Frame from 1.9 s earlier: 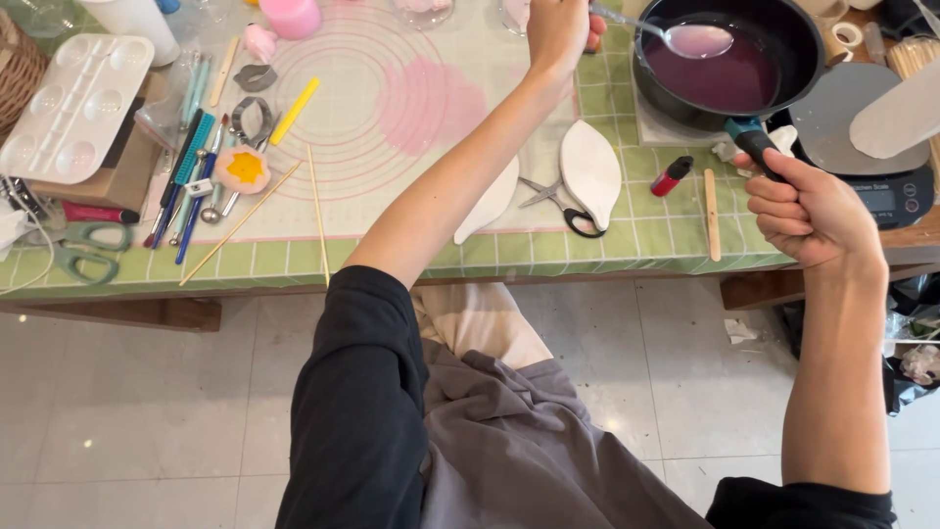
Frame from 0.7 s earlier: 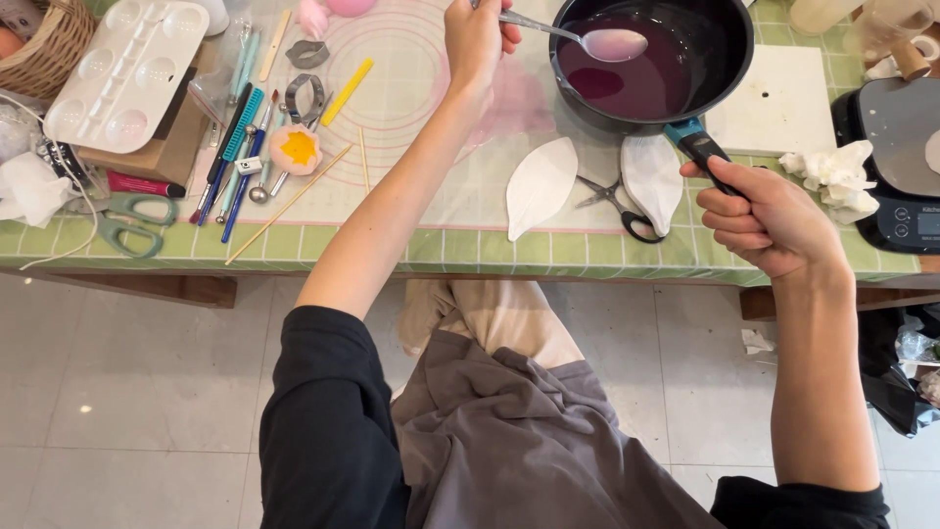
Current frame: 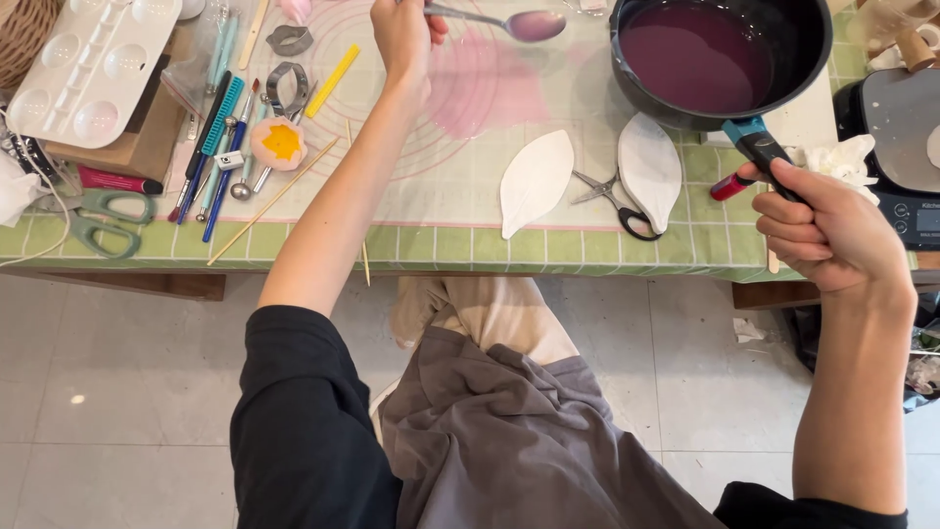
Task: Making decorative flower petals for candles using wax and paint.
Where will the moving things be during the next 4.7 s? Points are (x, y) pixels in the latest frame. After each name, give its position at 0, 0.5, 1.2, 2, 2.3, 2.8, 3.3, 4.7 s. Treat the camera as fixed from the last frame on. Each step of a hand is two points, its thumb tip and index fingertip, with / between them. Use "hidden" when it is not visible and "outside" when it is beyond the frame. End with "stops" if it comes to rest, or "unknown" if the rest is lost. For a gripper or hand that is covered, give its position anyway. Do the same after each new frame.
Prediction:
black saucepan: (720, 47) (729, 44) (723, 35) (728, 36) (726, 36) (729, 33) (728, 36) (829, 51)
metal spoon: (502, 22) (488, 33) (494, 6) (482, 21) (493, 28) (486, 4) outside hidden
left hand: outside/(429, 6) outside/(427, 10) outside/(432, 3) outside/(411, 5) outside/(427, 7) outside/(418, 1) outside/(415, 0) outside/(694, 12)
right hand: (782, 165)/(754, 179) (795, 163)/(757, 176) (789, 150)/(756, 163) (789, 152)/(757, 167) (786, 153)/(756, 167) (791, 151)/(762, 168) (789, 152)/(761, 168) (871, 174)/(832, 182)

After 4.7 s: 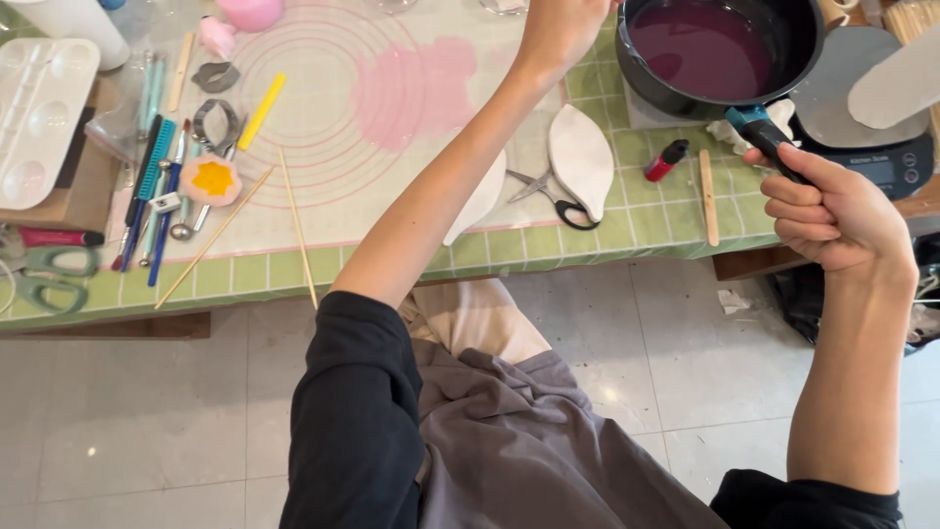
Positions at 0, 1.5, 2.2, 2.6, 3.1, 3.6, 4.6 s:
white petal mold: (482, 197) (482, 197) (482, 197) (482, 197) (482, 197) (482, 197) (480, 164)
left hand: outside/(607, 13) (681, 126)/(720, 92) (324, 157)/(318, 135) (307, 182)/(295, 172) (297, 179)/(292, 176) (312, 182)/(292, 169) (487, 199)/(454, 151)
right hand: (789, 149)/(755, 161) (845, 118)/(844, 110) (528, 118)/(523, 110) (521, 111)/(515, 105) (520, 110)/(515, 106) (537, 102)/(531, 99) (534, 155)/(570, 97)

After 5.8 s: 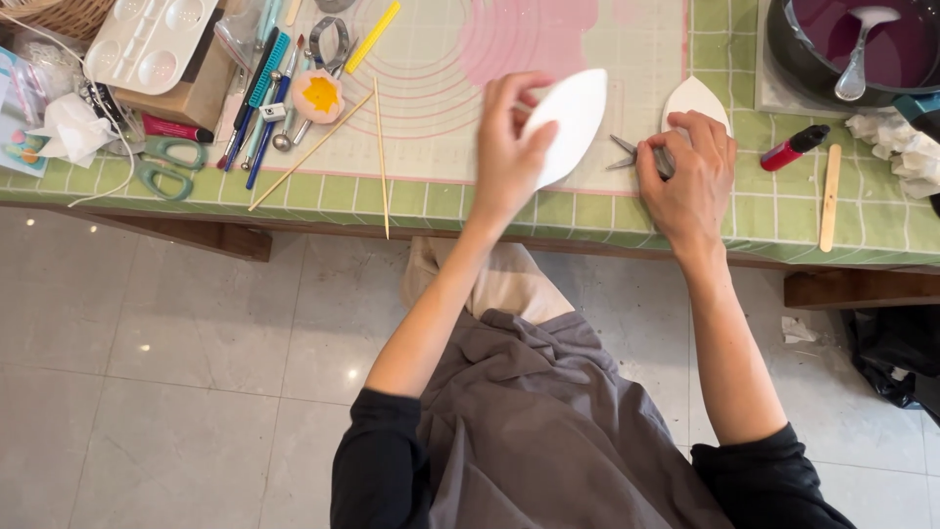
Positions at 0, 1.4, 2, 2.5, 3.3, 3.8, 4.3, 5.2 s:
white petal mold: (567, 125) (544, 189) stops
left hand: (556, 136)/(550, 87) (541, 124)/(544, 121) (381, 151)/(373, 137) (529, 127)/(556, 105) (523, 127)/(521, 118) (401, 145)/(381, 145) (372, 157)/(364, 116) (175, 105)/(104, 98)
right hand: (645, 151)/(653, 155) (645, 154)/(654, 157) (650, 158)/(653, 161) (648, 155)/(655, 158) (640, 157)/(649, 155) (643, 160)/(649, 164) (644, 160)/(650, 163) (562, 103)/(565, 99)

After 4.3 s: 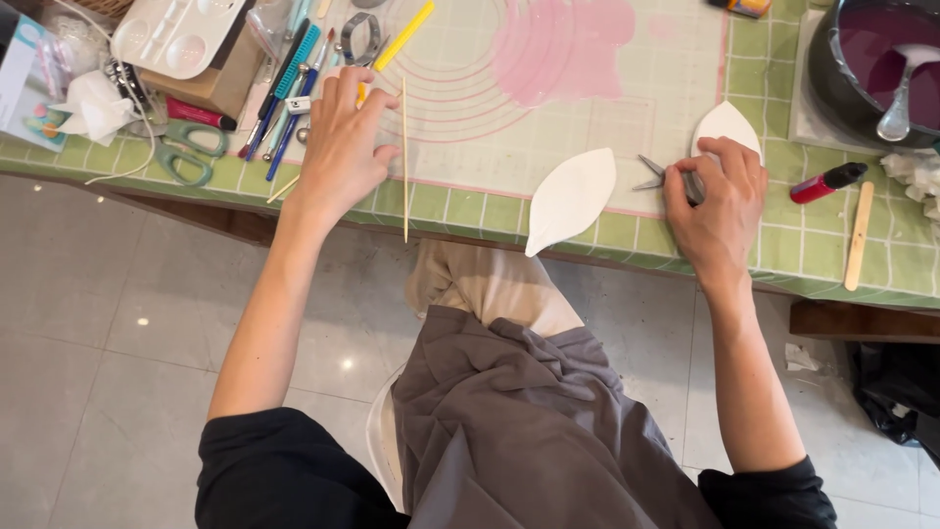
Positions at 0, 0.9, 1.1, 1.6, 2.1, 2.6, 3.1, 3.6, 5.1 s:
red paint bottle: (809, 188) (809, 188) (809, 188) (809, 188) (809, 188) (809, 188) (809, 188) (809, 188) (510, 161)
black bottle cap: (846, 175) (846, 175) (846, 175) (846, 175) (846, 175) (846, 175) (846, 175) (846, 175) (547, 141)
left hand: (396, 153)/(391, 111) (198, 88)/(127, 76) (173, 81)/(99, 75) (222, 85)/(139, 66) (245, 89)/(137, 58) (249, 91)/(145, 59) (227, 103)/(127, 61) (202, 84)/(126, 49) (519, 175)/(501, 139)
right hand: (675, 173)/(681, 178) (598, 111)/(601, 107) (429, 114)/(415, 119) (340, 141)/(338, 146) (329, 150)/(335, 158) (338, 153)/(343, 159) (314, 158)/(322, 160) (308, 178)/(312, 170) (534, 150)/(534, 127)

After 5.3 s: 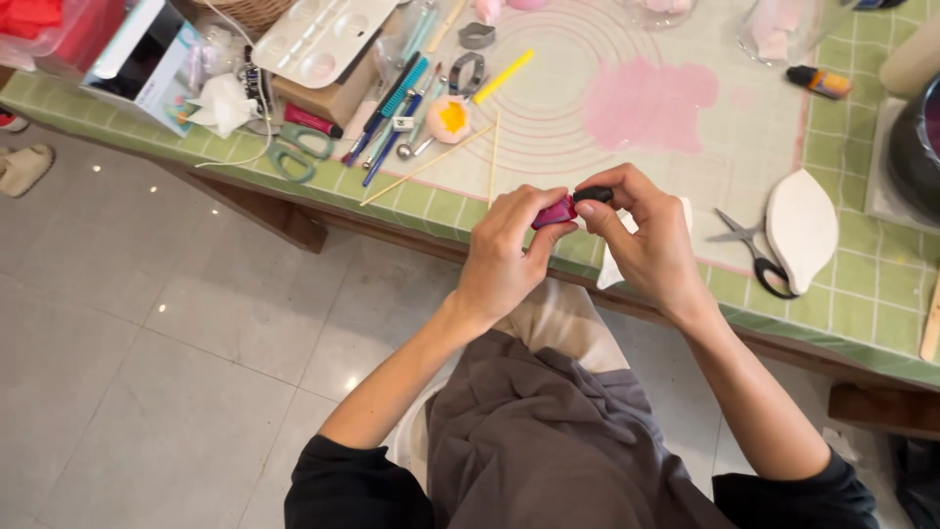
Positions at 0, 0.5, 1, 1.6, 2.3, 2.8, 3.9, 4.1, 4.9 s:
red paint bottle: (554, 213) (521, 228) (493, 187) (498, 184) (389, 121) outside hidden hidden (355, 2)
black bottle cap: (592, 195) (547, 212) (522, 172) (513, 156) (548, 51) (513, 110) (518, 101) (519, 100) (481, 27)
left hand: (569, 223)/(564, 192) (523, 210)/(544, 229) (504, 187)/(510, 175) (496, 158)/(528, 198) (386, 111)/(410, 116) outside outside outside (335, 4)/outside
right hand: (584, 207)/(585, 192) (551, 222)/(540, 197) (524, 185)/(525, 158) (530, 182)/(517, 158) (556, 84)/(538, 61) (529, 129)/(511, 110) (533, 121)/(517, 102) (535, 121)/(519, 102) (499, 53)/(492, 25)

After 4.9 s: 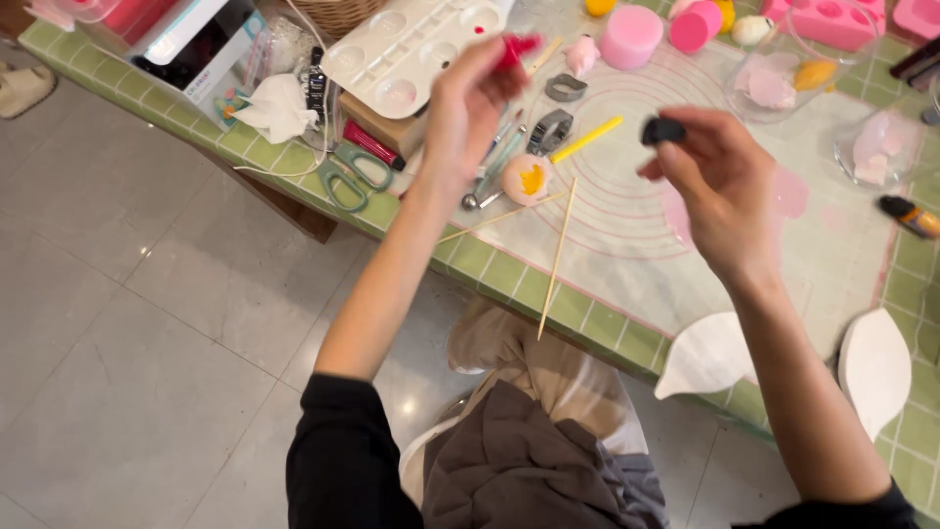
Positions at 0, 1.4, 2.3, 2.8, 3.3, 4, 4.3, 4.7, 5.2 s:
red paint bottle: (511, 51) (617, 282) (502, 277) (278, 128) (290, 133) stops
black bottle cap: (664, 131) (659, 289) (538, 286) (267, 109) stops
white paint palette: (416, 47) (416, 47) (416, 47) (416, 47) (416, 47) (419, 54) (415, 56) (430, 80) (439, 81)
left hand: (483, 44)/(501, 41) (627, 290)/(630, 266) (517, 267)/(508, 240) (296, 125)/(270, 122) (366, 145)/(355, 135) (432, 93)/(424, 76) (410, 103)/(412, 91) (398, 130)/(400, 118) (440, 176)/(439, 173)
right hand: (664, 153)/(663, 121) (682, 282)/(665, 302) (617, 285)/(596, 292) (574, 280)/(549, 287) (612, 230)/(572, 237) (607, 236)/(565, 246) (608, 236)/(566, 248) (610, 240)/(567, 250) (620, 237)/(576, 247)

